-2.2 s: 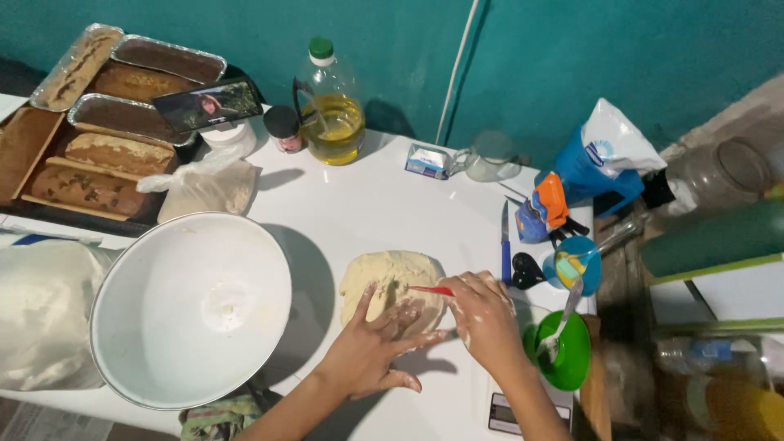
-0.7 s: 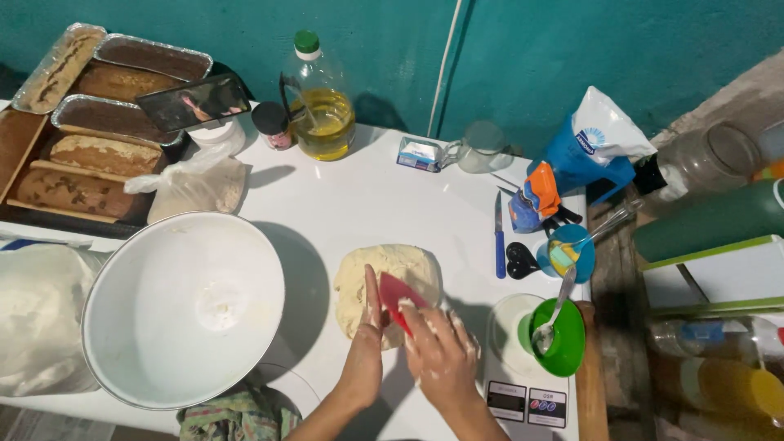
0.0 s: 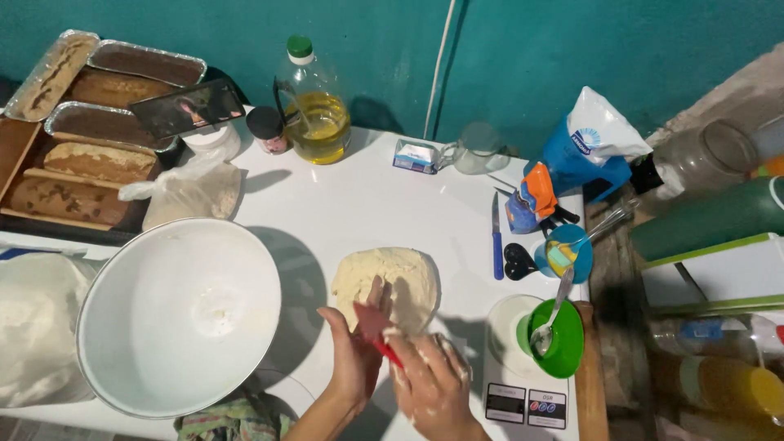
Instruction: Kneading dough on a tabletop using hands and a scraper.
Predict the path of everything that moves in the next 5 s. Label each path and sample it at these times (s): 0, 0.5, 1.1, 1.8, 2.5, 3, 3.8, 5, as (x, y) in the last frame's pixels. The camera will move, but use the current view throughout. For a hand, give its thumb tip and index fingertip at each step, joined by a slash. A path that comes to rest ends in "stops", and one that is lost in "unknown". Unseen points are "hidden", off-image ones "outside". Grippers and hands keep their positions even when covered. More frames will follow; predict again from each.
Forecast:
red plastic dough scraper: (377, 332) (408, 330) (379, 337) (361, 380) (368, 338) (380, 336) (410, 324) (407, 300)
left hand: (316, 310)/(376, 281) (411, 373)/(384, 293) (302, 306)/(390, 297) (311, 308)/(371, 288) (314, 306)/(377, 278) (306, 304)/(390, 292) (309, 313)/(381, 297) (391, 372)/(402, 319)
right hand: (397, 358)/(396, 332) (412, 343)/(415, 320) (397, 365)/(395, 341) (382, 397)/(379, 381) (378, 360)/(387, 341) (389, 366)/(395, 344) (417, 338)/(418, 318) (415, 305)/(410, 287)

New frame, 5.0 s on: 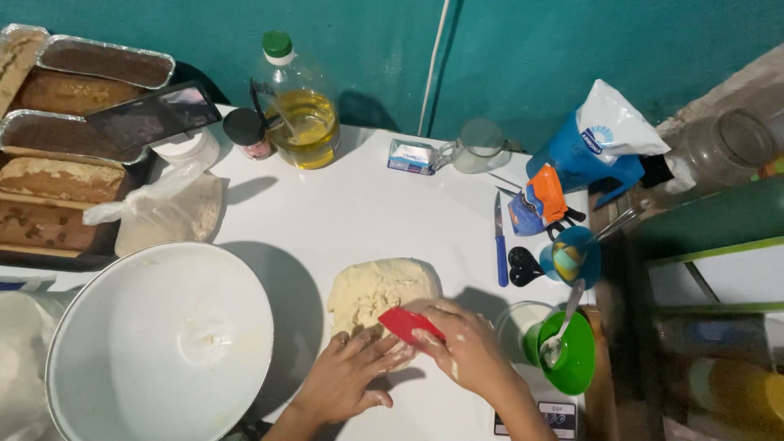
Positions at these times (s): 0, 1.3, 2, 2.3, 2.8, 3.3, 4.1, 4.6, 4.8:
pale dough ball: (382, 306) (395, 303) (375, 364) (379, 357) (396, 277) (385, 335) (397, 337) (389, 369) (392, 319)
red plastic dough scraper: (410, 327) (423, 244) (459, 400) (440, 359) (443, 273) (456, 339) (407, 383) (455, 396) (429, 329)
left hand: (395, 403)/(405, 343) (366, 218)/(393, 228) (304, 397)/(318, 371) (307, 326)/(329, 312) (355, 283)/(364, 269) (326, 298)/(334, 292) (372, 410)/(372, 370) (314, 374)/(322, 353) (337, 294)/(349, 276)
right hand: (418, 333)/(413, 312) (428, 247)/(424, 242) (459, 407)/(457, 387) (430, 366)/(431, 353) (440, 274)/(442, 250) (460, 332)/(460, 328) (400, 394)/(396, 377) (452, 430)/(458, 403) (420, 329)/(427, 303)

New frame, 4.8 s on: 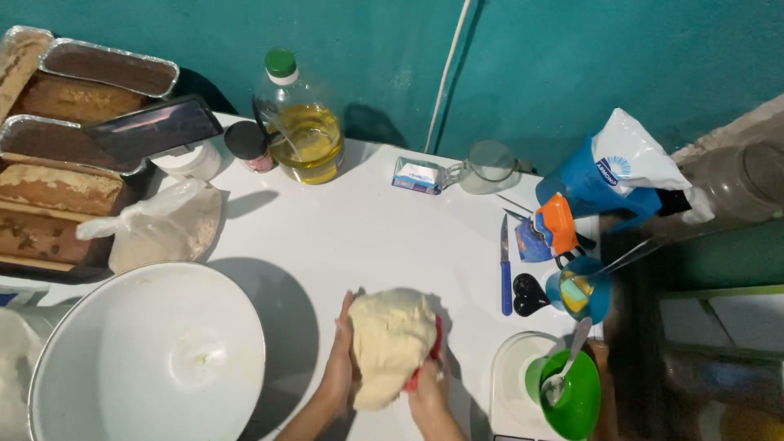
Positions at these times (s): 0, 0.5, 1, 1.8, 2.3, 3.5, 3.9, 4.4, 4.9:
pale dough ball: (391, 342) (417, 295) (406, 339) (369, 375) (372, 377) (408, 311) (384, 372) (385, 392) (410, 283)
red plastic dough scraper: (430, 350) (435, 279) (474, 368) (406, 437) (432, 374) (434, 249) (396, 423) (447, 426) (455, 240)
left hand: (334, 316)/(348, 294) (351, 311)/(355, 289) (348, 294)/(360, 285) outside/(346, 400) (303, 333)/(326, 328) (390, 224)/(415, 238) outside/(356, 381) (303, 363)/(319, 344) (323, 283)/(366, 248)
right hand: (420, 351)/(429, 323) (454, 304)/(444, 273) (479, 356)/(491, 343) outside/(388, 435) (432, 365)/(428, 359) (435, 241)/(428, 243) (384, 439)/(378, 421) (447, 421)/(463, 406) (461, 275)/(452, 259)

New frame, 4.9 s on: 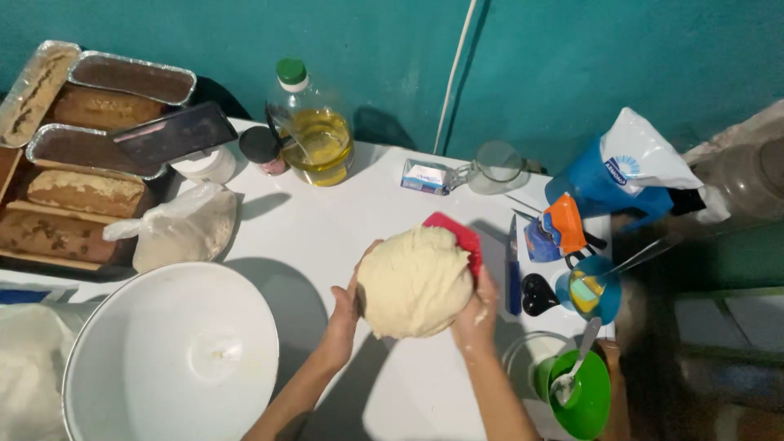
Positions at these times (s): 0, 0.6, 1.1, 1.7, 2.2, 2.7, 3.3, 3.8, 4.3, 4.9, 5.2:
pale dough ball: (414, 283) (392, 357) (401, 328) (385, 379) (389, 382) (441, 259) (384, 369) (387, 376) (373, 411) (379, 366) (424, 274)
red plastic dough scraper: (458, 240) (480, 355) (435, 280) (406, 417) (438, 427) (450, 420) (468, 409) (379, 292) outside (392, 419) (438, 323)
left hand: (329, 283)/(370, 250) (367, 409)/(368, 366) (377, 243)/(402, 273) (362, 438)/(358, 387) (304, 388)/(317, 369) (371, 272)/(381, 240) (373, 423)/(379, 370) (348, 304)/(379, 303) outside/(344, 433) (317, 351)/(350, 342) (355, 283)/(369, 269)
right hand: (465, 275)/(456, 259) (484, 371)/(492, 352) (433, 284)/(425, 273) (415, 440)/(385, 415) (439, 418)/(449, 398) (478, 270)/(482, 243) (467, 428)/(471, 401) (384, 298)/(392, 290) outside (400, 388)/(406, 371) (451, 302)/(458, 283)

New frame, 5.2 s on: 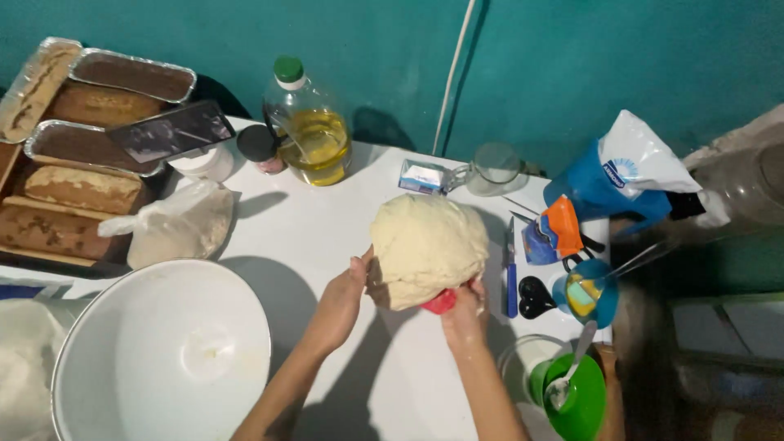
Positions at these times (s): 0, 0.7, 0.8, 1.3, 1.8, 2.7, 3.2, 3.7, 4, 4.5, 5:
pale dough ball: (428, 250) (395, 322) (398, 319) (375, 283) (382, 343) (371, 340) (381, 356) (412, 257) (387, 321) (399, 309) (380, 339)
red plastic dough scraper: (440, 301) (473, 378) (444, 362) (418, 295) (479, 409) (412, 347) (448, 373) (449, 235) (405, 391) (424, 256) (411, 390)
left hand: (354, 257)/(370, 243) (334, 309)/(342, 295) (354, 279)/(379, 273) (365, 268)/(342, 263) (300, 387)/(302, 372) (349, 383)/(369, 349) (325, 346)/(320, 322) (368, 252)/(381, 207) (321, 396)/(334, 354) (389, 234)/(400, 247) (360, 407)/(365, 358)
right hand: (454, 280)/(462, 260) (475, 374)/(476, 359) (452, 349)/(450, 333) (423, 321)/(396, 290) (472, 410)/(479, 390) (417, 364)/(397, 342) (445, 376)/(451, 365) (458, 255)/(451, 233) (425, 413)/(411, 376) (418, 248)/(416, 246) (413, 412)/(393, 388)

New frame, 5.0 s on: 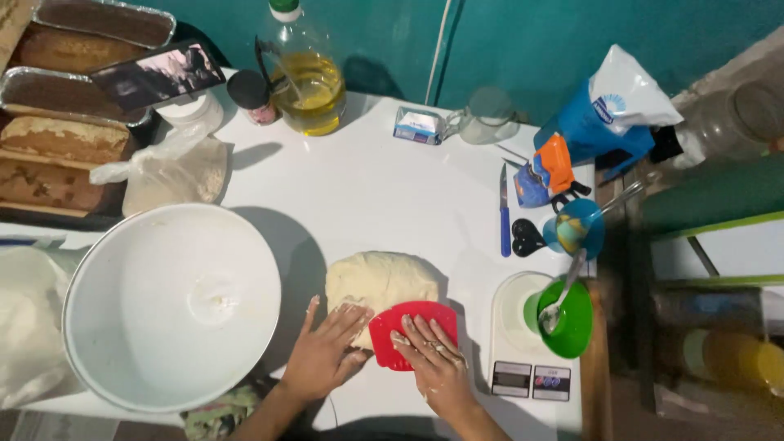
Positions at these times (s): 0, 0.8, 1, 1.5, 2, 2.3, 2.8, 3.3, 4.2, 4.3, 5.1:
pale dough ball: (380, 294) (382, 273) (394, 244) (389, 284) (384, 303) (396, 222) (391, 274) (371, 268) (393, 263) (395, 255) (379, 318)
red plastic dough scraper: (413, 334) (426, 284) (445, 224) (411, 315) (429, 339) (444, 220) (426, 306) (370, 262) (434, 241) (416, 196) (459, 391)
left hand: (365, 354)/(367, 310) (329, 224)/(365, 219) (346, 207)/(371, 197) (365, 329)/(353, 304) (308, 277)/(333, 266) (345, 194)/(381, 200) (351, 278)/(340, 277) (332, 321)/(327, 302) (352, 191)/(366, 193) (366, 179)/(371, 188) (311, 365)/(312, 329)
right hand: (415, 355)/(396, 332) (422, 274)/(419, 257) (439, 235)/(433, 216) (420, 336)/(393, 306) (425, 326)/(427, 314) (435, 228)/(431, 214) (455, 322)/(417, 301) (389, 278)/(381, 260) (435, 228)/(432, 228) (419, 194)/(416, 198) (457, 384)/(465, 367)

